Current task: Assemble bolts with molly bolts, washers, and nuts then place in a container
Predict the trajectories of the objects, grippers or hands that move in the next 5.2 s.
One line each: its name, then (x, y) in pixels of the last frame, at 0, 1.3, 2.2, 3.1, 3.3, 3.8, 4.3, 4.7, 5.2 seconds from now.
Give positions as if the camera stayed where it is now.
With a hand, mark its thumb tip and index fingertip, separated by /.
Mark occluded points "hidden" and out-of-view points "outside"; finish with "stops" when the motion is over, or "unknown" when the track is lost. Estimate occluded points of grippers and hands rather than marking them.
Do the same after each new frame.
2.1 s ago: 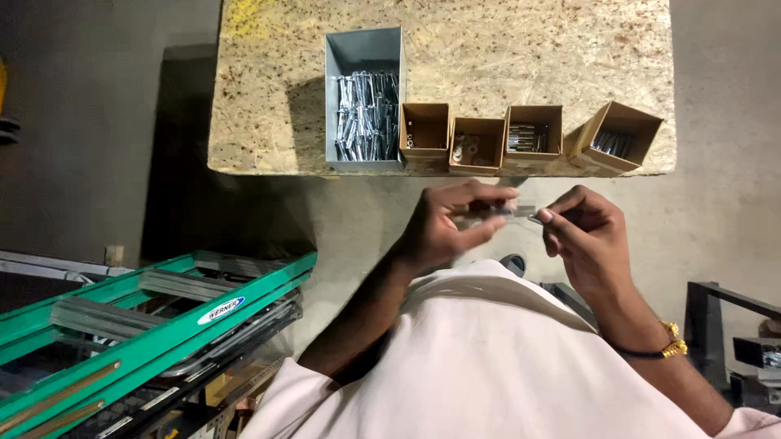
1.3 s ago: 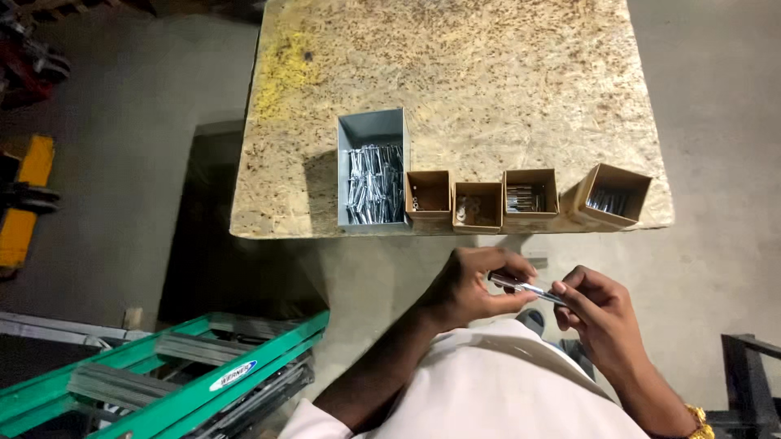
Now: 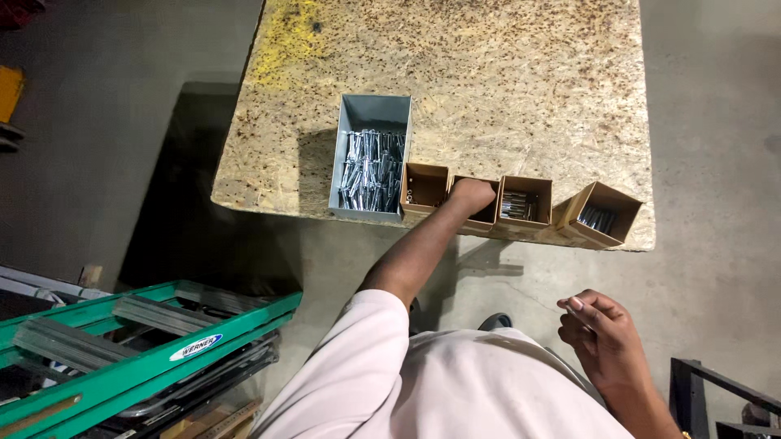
steel anchor bolt: (570, 307) (512, 274) (548, 304) (548, 305) (517, 305) (492, 320) (489, 319) (491, 326) (496, 327)
small flat washer: hidden (503, 273) hidden hidden (515, 304) hidden hidden hidden hidden
left hand: (479, 197)/(482, 201) (501, 279)/(501, 272) (437, 182)/(441, 182) (458, 200)/(459, 186) (494, 293)/(493, 288) (481, 334)/(474, 314) (480, 336)/(471, 315) (485, 352)/(474, 328) (488, 354)/(481, 331)
right hand: (572, 302)/(566, 309) (516, 269)/(500, 254) (544, 300)/(534, 290) (543, 304)/(534, 296) (514, 308)/(505, 303) (485, 326)/(486, 324) (489, 314)/(485, 320) (492, 324)/(489, 327) (497, 318)/(503, 334)

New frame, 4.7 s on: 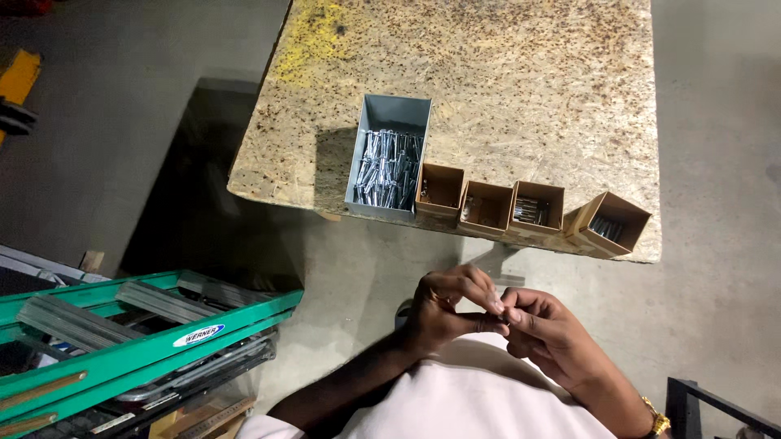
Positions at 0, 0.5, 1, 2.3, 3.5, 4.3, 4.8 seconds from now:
steel anchor bolt: (508, 317) (512, 319) (511, 314) (510, 301) (511, 298) (511, 307) (512, 294)
small flat washer: hidden hidden (505, 312) (507, 299) (508, 296) (509, 305) (510, 292)
small hex nut: (499, 307) (500, 309) (501, 311) (503, 297) (504, 293) (505, 305) (506, 290)
left hand: (505, 336)/(496, 312) (508, 339)/(502, 316) (501, 328)/(492, 306) (502, 308)/(495, 275) (505, 315)/(492, 285) (495, 315)/(507, 291) (508, 305)/(498, 270)
right hand: (508, 314)/(505, 318) (514, 309)/(518, 326) (510, 311)/(526, 314) (511, 308)/(531, 305) (513, 303)/(534, 300) (515, 308)/(534, 305) (513, 299)/(533, 299)

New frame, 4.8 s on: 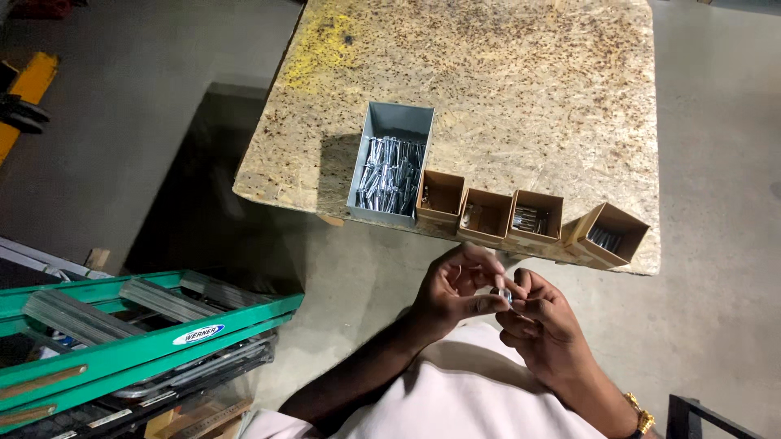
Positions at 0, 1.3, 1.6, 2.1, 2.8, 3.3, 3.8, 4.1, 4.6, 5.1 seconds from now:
steel anchor bolt: (510, 299) (512, 308) (509, 290) (507, 286) (508, 276) (500, 274) (387, 173) hidden hidden hidden
metal molly sleeve: hidden hidden (512, 293) (510, 288) (508, 276) (500, 274) (387, 173) hidden hidden hidden
small flat washer: (508, 296) (505, 298) (486, 275) (491, 280) (483, 273) (478, 269) hidden hidden hidden hidden
small hex nut: (504, 294) (501, 296) (482, 272) (487, 280) (480, 273) (474, 269) hidden hidden hidden hidden
left hand: (505, 309)/(496, 274) (498, 309)/(486, 288) (480, 284)/(461, 267) (483, 283)/(471, 268) (484, 265)/(476, 284) (492, 281)/(480, 267) (389, 177)/(390, 165) (412, 182)/(408, 177) (456, 267)/(459, 260) (457, 273)/(458, 264)
right hand: (511, 304)/(531, 306) (512, 306)/(521, 309) (504, 309)/(499, 288) (529, 282)/(509, 306) (519, 279)/(513, 284) (513, 272)/(506, 293) (525, 274)/(523, 275) (610, 264)/(611, 267) (594, 222)/(591, 216) (591, 220)/(594, 226)

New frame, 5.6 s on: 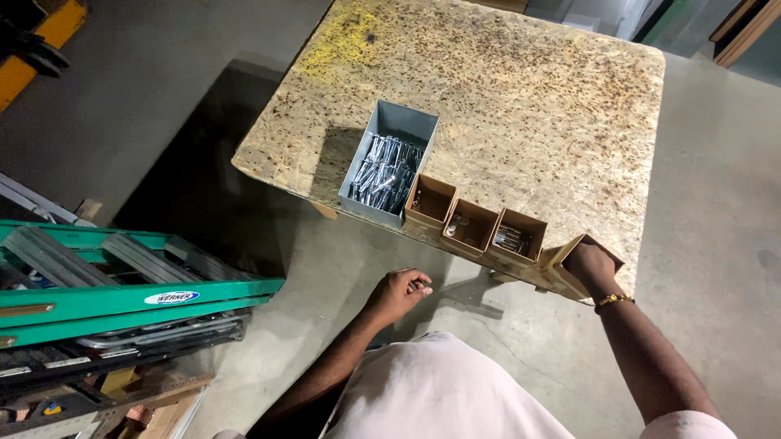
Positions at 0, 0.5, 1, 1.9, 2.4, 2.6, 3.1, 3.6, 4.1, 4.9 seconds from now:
steel anchor bolt: hidden hidden hidden (567, 334) (570, 335) (572, 339) (562, 300) (507, 267) (492, 270) (499, 296)
metal molly sleeve: hidden hidden hidden hidden hidden hidden (526, 247) (483, 246) (477, 258) (490, 291)
left hand: (426, 291)/(427, 282) (424, 286)/(427, 279) (419, 280)/(421, 274) (513, 242)/(516, 245) (519, 241)/(519, 242) (519, 242)/(521, 244) (518, 242)/(517, 228) (481, 252)/(478, 223) (474, 262)/(468, 240) (493, 307)/(500, 280)
right hand: (568, 259)/(571, 261) (567, 262)/(573, 257) (580, 255)/(581, 256) (572, 328)/(568, 321) (576, 330)/(577, 330) (578, 331)/(578, 335) (566, 296)/(571, 309) (512, 270)/(522, 267) (502, 277)/(509, 276) (514, 282)/(508, 289)

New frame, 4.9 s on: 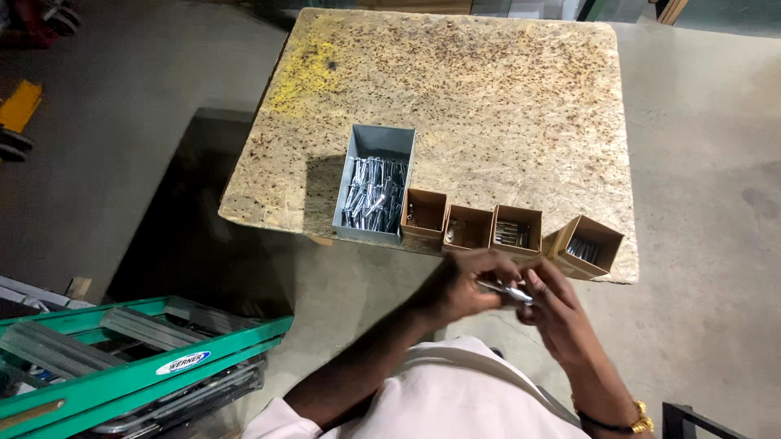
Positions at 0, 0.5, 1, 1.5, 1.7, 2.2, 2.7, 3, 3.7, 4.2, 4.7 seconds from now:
steel anchor bolt: (517, 295) (552, 307) (579, 315) (591, 323) (590, 317) (530, 275) (507, 279) (527, 290) (566, 315) (564, 313) (508, 299)
metal molly sleeve: (508, 291) (552, 307) (579, 315) (591, 323) (590, 317) (531, 276) (530, 287) (529, 293) (568, 319) (568, 318) hidden
small flat washer: hidden hidden hidden hidden hidden (516, 282) (501, 276) (521, 284) (560, 306) (557, 304) (505, 298)
small hex nut: hidden hidden hidden hidden hidden hidden hidden hidden hidden (447, 210) (499, 294)
left hand: (514, 307)/(516, 280) (500, 239)/(497, 227) (469, 224)/(468, 231) (470, 225)/(471, 229) (465, 217)/(467, 226) (521, 292)/(519, 291) (503, 294)/(509, 286) (472, 246)/(474, 251) (426, 209)/(427, 214) (446, 215)/(448, 208) (513, 313)/(509, 290)
right hand: (529, 278)/(523, 285) (549, 292)/(539, 290) (575, 299)/(567, 301) (589, 309)/(581, 311) (587, 303)/(580, 302) (534, 272)/(527, 257) (515, 277)/(500, 266) (527, 280)/(517, 275) (563, 302)/(555, 301) (560, 301)/(550, 297) (508, 298)/(499, 289)

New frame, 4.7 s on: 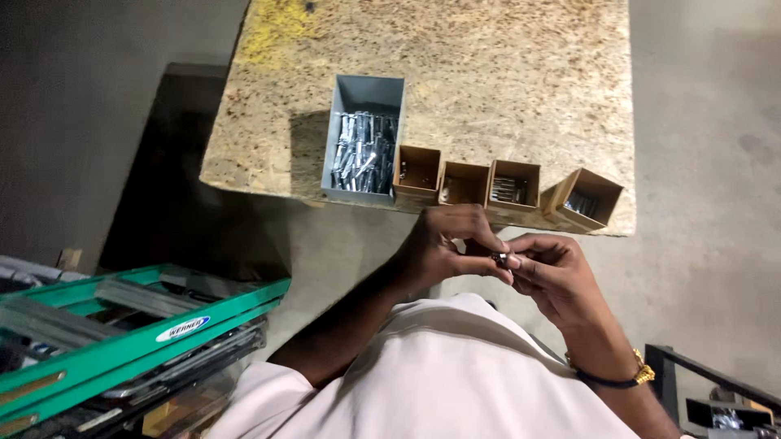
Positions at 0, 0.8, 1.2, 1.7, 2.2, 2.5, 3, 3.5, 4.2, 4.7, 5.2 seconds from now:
steel anchor bolt: (506, 261) (493, 256) (491, 253) (491, 257) (493, 253) (490, 249) (491, 252) (488, 250) (482, 246) stops
small flat washer: (504, 260) (494, 255) (489, 252) (490, 255) (490, 254) (491, 253) (491, 252) (486, 249) (478, 244) stops
small hex nut: (499, 259) (488, 254) (483, 252) (489, 254) (488, 254) (485, 250) (490, 250) (483, 249) (471, 245) stops
left hand: (514, 278)/(510, 255) (487, 264)/(490, 235) (485, 264)/(475, 236) (466, 268)/(473, 237) (494, 264)/(480, 239) (493, 261)/(478, 240) (471, 257)/(477, 236) (489, 258)/(474, 239) (465, 254)/(457, 238) (472, 243)/(457, 235) (472, 253)/(456, 231)
right hand: (507, 260)/(498, 251) (499, 252)/(476, 244) (499, 251)/(492, 249) (499, 252)/(483, 256) (500, 250)/(501, 258) (498, 249)/(495, 258) (497, 246)/(501, 257) (492, 248)/(488, 259) (492, 244)/(500, 248) stops

